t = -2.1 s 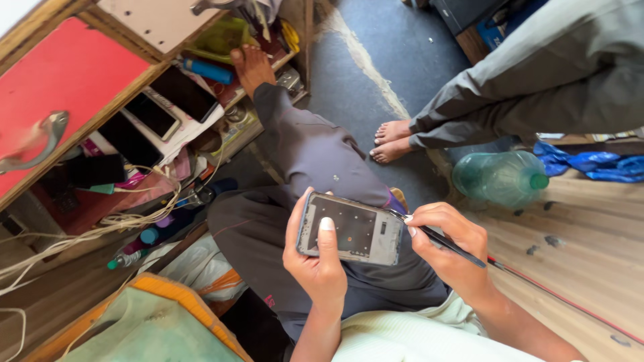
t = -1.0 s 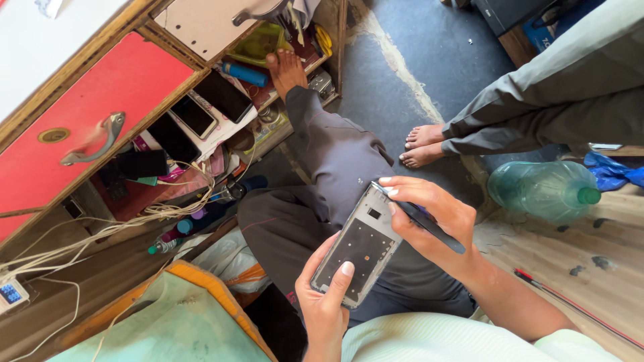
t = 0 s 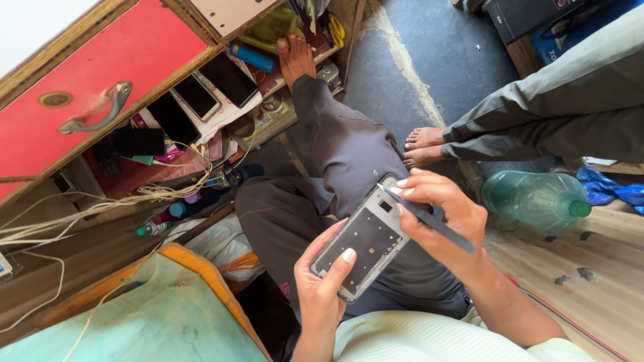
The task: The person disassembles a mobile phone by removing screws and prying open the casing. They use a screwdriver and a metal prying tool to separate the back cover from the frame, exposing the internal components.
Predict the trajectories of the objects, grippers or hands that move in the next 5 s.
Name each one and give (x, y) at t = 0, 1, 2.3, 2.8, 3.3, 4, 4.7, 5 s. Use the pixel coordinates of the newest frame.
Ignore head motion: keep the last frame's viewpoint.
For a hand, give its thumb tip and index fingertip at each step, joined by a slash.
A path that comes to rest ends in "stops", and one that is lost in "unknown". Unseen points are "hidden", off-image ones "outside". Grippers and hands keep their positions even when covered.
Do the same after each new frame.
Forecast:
grey phone frame: (364, 242) (366, 231) (369, 241) (367, 245) (368, 243) (377, 239) (385, 235) (396, 238)
dark metal tweezers: (430, 219) (362, 270) (373, 273) (414, 239) (432, 219) (441, 207) (452, 216) (436, 212)
left hand: (350, 255)/(345, 224) (340, 269)/(343, 219) (347, 275)/(348, 225) (349, 276)/(353, 225) (352, 274)/(352, 223) (361, 275)/(352, 227) (376, 276)/(360, 235) (393, 291)/(368, 246)
right hand: (399, 204)/(410, 188) (341, 275)/(335, 254) (347, 273)/(342, 257) (386, 230)/(385, 219) (403, 209)/(406, 197) (412, 192)/(415, 181) (424, 199)/(433, 188) (410, 199)/(420, 183)

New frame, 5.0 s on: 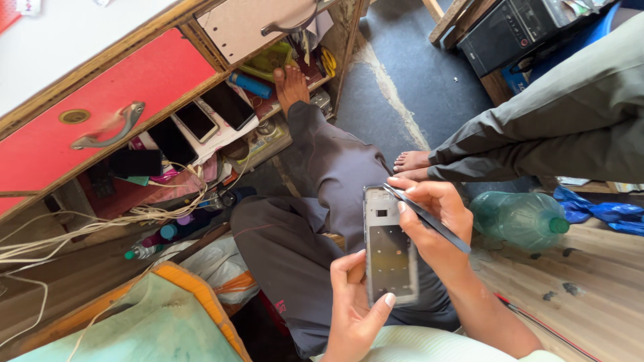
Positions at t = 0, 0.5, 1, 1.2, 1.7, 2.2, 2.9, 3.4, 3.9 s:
grey phone frame: (390, 245) (374, 248) (378, 247) (379, 247) (379, 249) (374, 251) (375, 247) (347, 236) (343, 241)
dark metal tweezers: (428, 218) (401, 225) (426, 227) (426, 229) (402, 211) (393, 205) outside hidden hidden
left hand: (390, 297)/(364, 254) (373, 240)/(360, 217) (376, 244)/(363, 220) (377, 243)/(362, 220) (377, 241)/(361, 210) (373, 240)/(360, 210) (372, 239)/(362, 209) (311, 227)/(335, 190) (295, 223)/(335, 202)
right hand: (402, 207)/(411, 192) (378, 209)/(387, 194) (400, 208)/(418, 196) (401, 209)/(421, 199) (379, 210)/(377, 194) (366, 207)/(371, 193) outside outside outside

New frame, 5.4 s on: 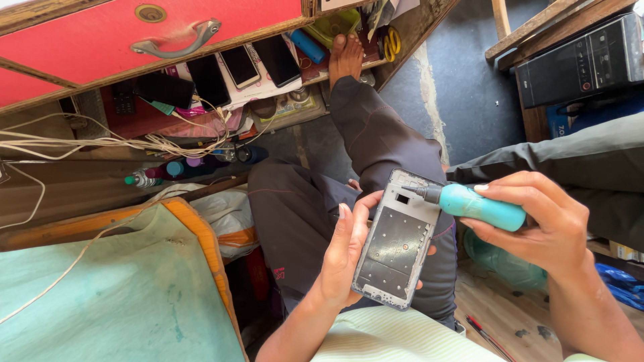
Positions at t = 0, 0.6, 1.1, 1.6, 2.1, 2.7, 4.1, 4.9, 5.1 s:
grey phone frame: (399, 239) (399, 238) (400, 239) (407, 244) (410, 245) (412, 246) (390, 181) stops
teal needle-tip bottle: (475, 205) (480, 194) (482, 197) (497, 219) (522, 235) (527, 237) (499, 245) (507, 226) (509, 219)
left hand: (341, 205)/(391, 191) (341, 205)/(394, 191) (341, 208)/(392, 192) (353, 220)/(395, 193) (359, 229)/(396, 198) (380, 237)/(398, 199) (387, 198)/(375, 152) stops
right hand: (465, 213)/(485, 186) (471, 202)/(492, 175) (473, 206)/(496, 180) (486, 226)/(513, 205) (509, 241)/(540, 223) (515, 245)/(548, 224) (503, 259)/(499, 233) (508, 242)/(509, 213) (510, 236)/(511, 208)

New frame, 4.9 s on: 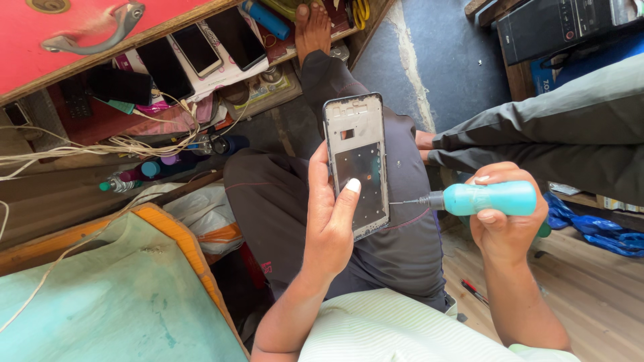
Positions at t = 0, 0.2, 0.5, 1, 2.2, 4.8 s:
grey phone frame: (357, 166) (357, 166) (357, 166) (357, 167) (358, 172) (362, 203)
teal needle-tip bottle: (483, 199) (484, 192) (484, 183) (486, 164) (487, 132) hidden
left hand: (355, 185)/(339, 136) (354, 185)/(340, 135) (354, 186)/(339, 135) (354, 185)/(340, 135) (354, 190)/(343, 140) (351, 171)/(325, 132)
right hand: (484, 216)/(485, 184) (485, 210)/(487, 179) (486, 200)/(488, 169) (488, 181)/(489, 150) (487, 147)/(490, 120) outside

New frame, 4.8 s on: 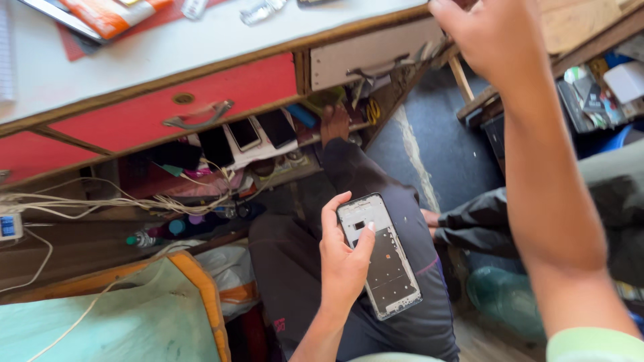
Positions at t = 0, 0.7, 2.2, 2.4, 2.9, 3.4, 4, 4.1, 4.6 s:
grey phone frame: (379, 255) (395, 271) (394, 270) (394, 265) (391, 261) (392, 254) (392, 253) (393, 254) (389, 235)
dark metal tweezers: hidden (437, 243) (452, 248) (453, 226) (455, 236) (463, 241) (467, 244) (458, 235) (467, 273)
left hand: (371, 226)/(350, 195) (389, 242)/(372, 213) (392, 243)/(375, 213) (391, 237)/(376, 207) (388, 234)/(375, 203) (388, 227)/(374, 197) (389, 227)/(374, 196) (390, 228)/(374, 199) (385, 212)/(367, 182)
right hand: (450, 28)/(457, 14) (411, 234)/(424, 225) (420, 233)/(430, 225) (423, 223)/(430, 213) (426, 233)/(432, 226) (426, 234)/(434, 227) (429, 240)/(436, 231) (428, 235)/(436, 226) (432, 260)/(443, 254)

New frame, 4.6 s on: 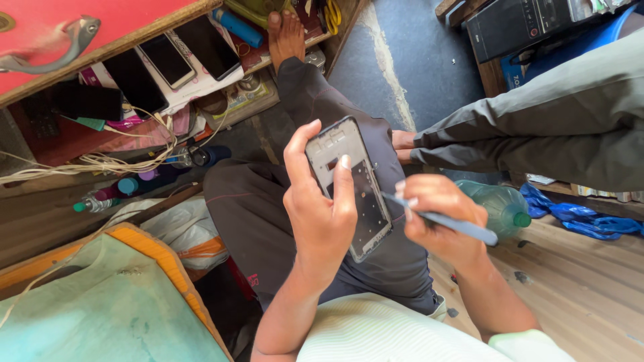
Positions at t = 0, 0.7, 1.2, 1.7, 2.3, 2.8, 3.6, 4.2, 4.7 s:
grey phone frame: (348, 188) (345, 187) (344, 188) (342, 189) (340, 189) (339, 203) (339, 221) (334, 209) (332, 203)
dark metal tweezers: (441, 218) (447, 240) (469, 224) (460, 223) (449, 249) (440, 263) (436, 262) (436, 254) (437, 250)
left hand: (342, 159)/(315, 123) (339, 162)/(312, 128) (337, 161)/(309, 127) (336, 165)/(305, 130) (334, 170)/(298, 139) (331, 196)/(287, 182) (328, 219)/(286, 225) (317, 202)/(275, 194) (315, 190)/(275, 177)
right hand: (402, 206)/(414, 199) (411, 233)/(421, 226) (436, 226)/(446, 219) (442, 228)/(443, 213) (420, 242)/(434, 231) (405, 247)/(421, 239) (404, 244)/(420, 238) (404, 229)/(419, 228) (402, 226)/(419, 224)

